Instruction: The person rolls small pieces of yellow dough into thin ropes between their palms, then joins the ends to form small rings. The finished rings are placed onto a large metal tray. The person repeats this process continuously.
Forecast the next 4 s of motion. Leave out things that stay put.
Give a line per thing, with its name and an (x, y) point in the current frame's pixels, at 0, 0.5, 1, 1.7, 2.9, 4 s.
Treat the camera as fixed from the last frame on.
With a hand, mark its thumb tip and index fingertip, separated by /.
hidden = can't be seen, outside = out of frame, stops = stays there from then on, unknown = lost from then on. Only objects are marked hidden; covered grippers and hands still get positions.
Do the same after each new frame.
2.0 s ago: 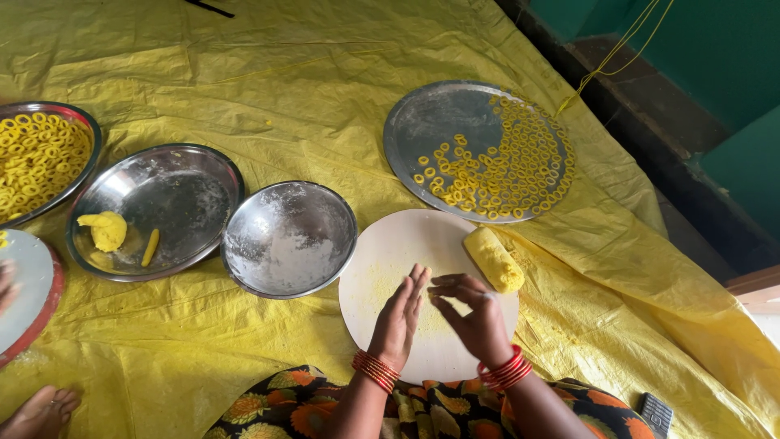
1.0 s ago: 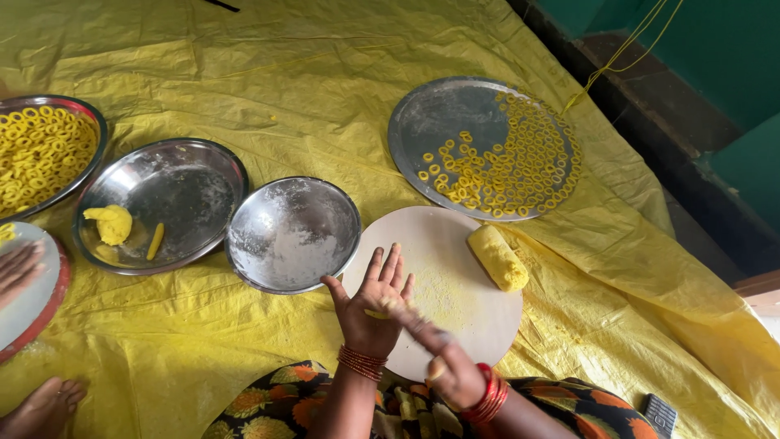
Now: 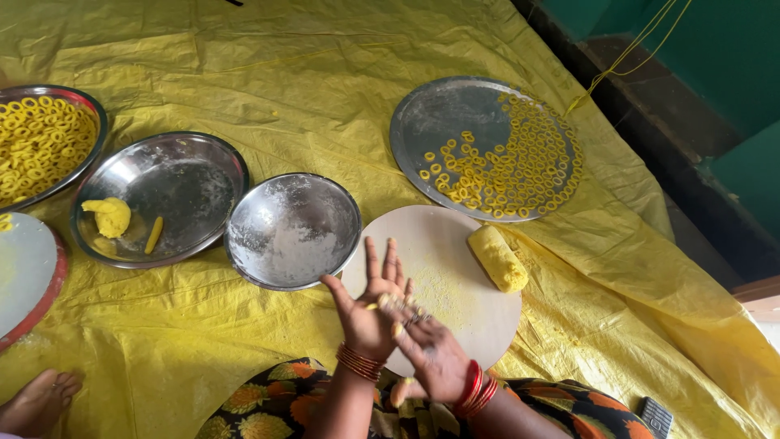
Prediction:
small yellow dough piece: (375, 306) (374, 307) (376, 312) (441, 291) (436, 291) (441, 298)
left hand: (320, 280)/(372, 237) (318, 279)/(368, 234) (313, 274)/(363, 232) (422, 281)/(437, 286) (427, 290)/(434, 284) (430, 296)/(436, 299)
right hand: (395, 404)/(393, 317) (393, 404)/(389, 320) (408, 361)/(408, 303) (461, 283)/(460, 271) (447, 296)/(442, 283) (446, 299)/(443, 287)

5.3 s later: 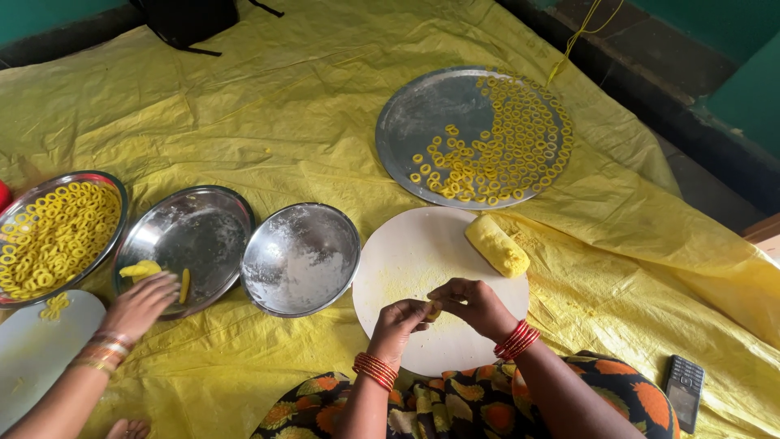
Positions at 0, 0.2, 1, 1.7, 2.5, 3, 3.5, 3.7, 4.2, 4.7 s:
left hand: (429, 303)/(433, 311) (421, 299)/(429, 309) (424, 301)/(428, 307) (420, 303)/(427, 307) (428, 306)/(429, 303) (428, 304)/(430, 303) (421, 291)/(427, 304) (418, 291)/(423, 294) (412, 287)/(406, 279) (411, 287)/(408, 278)
right hand: (438, 305)/(434, 294) (438, 303)/(434, 292) (436, 307)/(432, 295) (438, 299)/(431, 292) (437, 297)/(430, 291) (439, 296)/(430, 289) (431, 306)/(428, 294) (436, 303)/(433, 292) (470, 226)/(469, 227) (500, 233)/(504, 219)

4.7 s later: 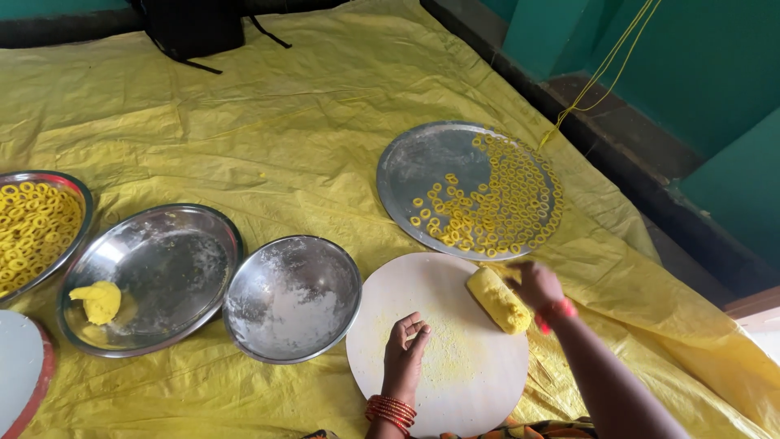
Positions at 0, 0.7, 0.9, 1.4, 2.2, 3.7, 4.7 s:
small yellow dough piece: hidden hidden hidden (535, 315) hidden (404, 370) (411, 371)
left hand: (426, 326)/(418, 316) (433, 334)/(427, 323) (432, 334)/(427, 322) (432, 336)/(427, 325) (435, 336)/(429, 325) (360, 338)/(388, 300) (350, 341)/(395, 298)
right hand: (504, 278)/(508, 264) (505, 314)/(516, 299) (510, 314)/(516, 294) (535, 297)/(536, 292) (538, 297)/(537, 294) outside/(414, 376) (428, 424)/(430, 351)

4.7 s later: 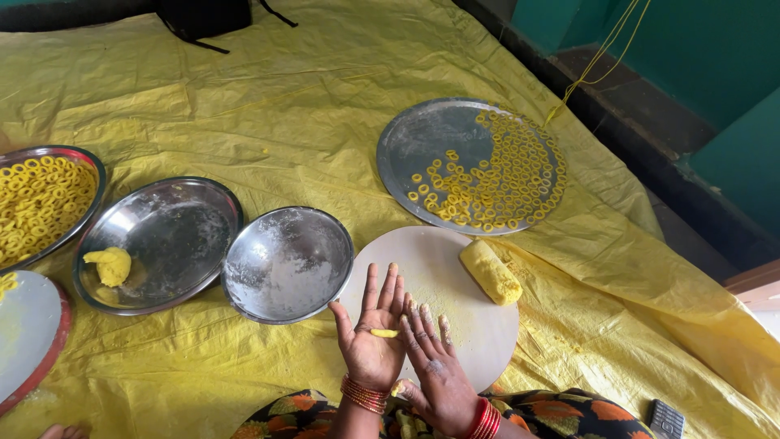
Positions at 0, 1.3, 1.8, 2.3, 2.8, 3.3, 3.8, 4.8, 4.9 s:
small yellow dough piece: (384, 333) hidden (392, 349) (395, 338) (389, 337) (378, 345) (380, 348) (382, 353) (388, 349)
left hand: (326, 303)/(374, 265) (337, 307)/(387, 271) (326, 304)/(373, 266) (348, 306)/(401, 274) (340, 306)/(394, 274) (312, 304)/(359, 262) (326, 303)/(367, 264) (330, 308)/(380, 271) (340, 311)/(392, 276)
right hand: (395, 382)/(405, 316) (391, 385)/(400, 312) (448, 368)/(433, 303) (399, 401)/(397, 320) (393, 403)/(387, 323) (446, 394)/(431, 326) (394, 438)/(390, 355) (399, 420)/(402, 342) (399, 409)/(399, 332)

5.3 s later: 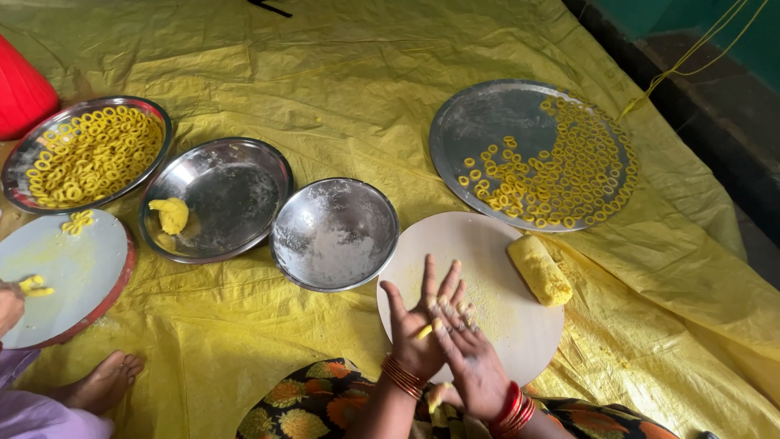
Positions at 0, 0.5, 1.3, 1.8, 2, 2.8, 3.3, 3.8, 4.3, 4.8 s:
small yellow dough piece: (428, 329) (417, 339) (435, 334) (436, 313) (432, 311) hidden hidden (419, 320) (415, 324) (414, 325)
left hand: (378, 285)/(431, 256) (358, 279)/(409, 244) (395, 285)/(446, 257) (374, 277)/(426, 245) (383, 275)/(442, 247) (392, 281)/(446, 252) (385, 282)/(440, 252) (359, 276)/(413, 237) stops
right hand: (433, 394)/(435, 317) (471, 393)/(465, 322) (436, 391)/(440, 313) (472, 375)/(458, 309) (459, 375)/(454, 307) (432, 400)/(435, 321) (429, 393)/(429, 321) (460, 392)/(460, 312) (432, 411)/(428, 330) (430, 419)/(429, 336)

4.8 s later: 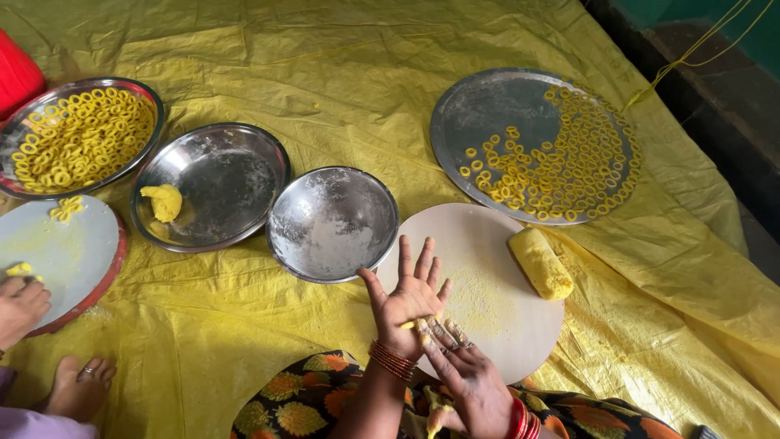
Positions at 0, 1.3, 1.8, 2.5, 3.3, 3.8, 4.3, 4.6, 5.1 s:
small yellow dough piece: (413, 323) (418, 333) (414, 331) (429, 332) (452, 322) (447, 317) (446, 310) (460, 317) (488, 290)
left hand: (358, 274)/(408, 235) (355, 279)/(407, 237) (355, 277)/(406, 235) (370, 271)/(428, 237) (456, 284)/(464, 285) (438, 281)/(452, 272) (405, 269)/(446, 253) (411, 270)/(451, 254) (466, 301)/(471, 285)
right hand: (429, 420)/(428, 335) (417, 409)/(409, 353) (433, 424)/(424, 339) (453, 341)/(451, 308) (591, 256)/(589, 252) (571, 270)/(566, 262) (541, 271)/(541, 263) (476, 315)/(470, 294) (511, 293)/(508, 281)

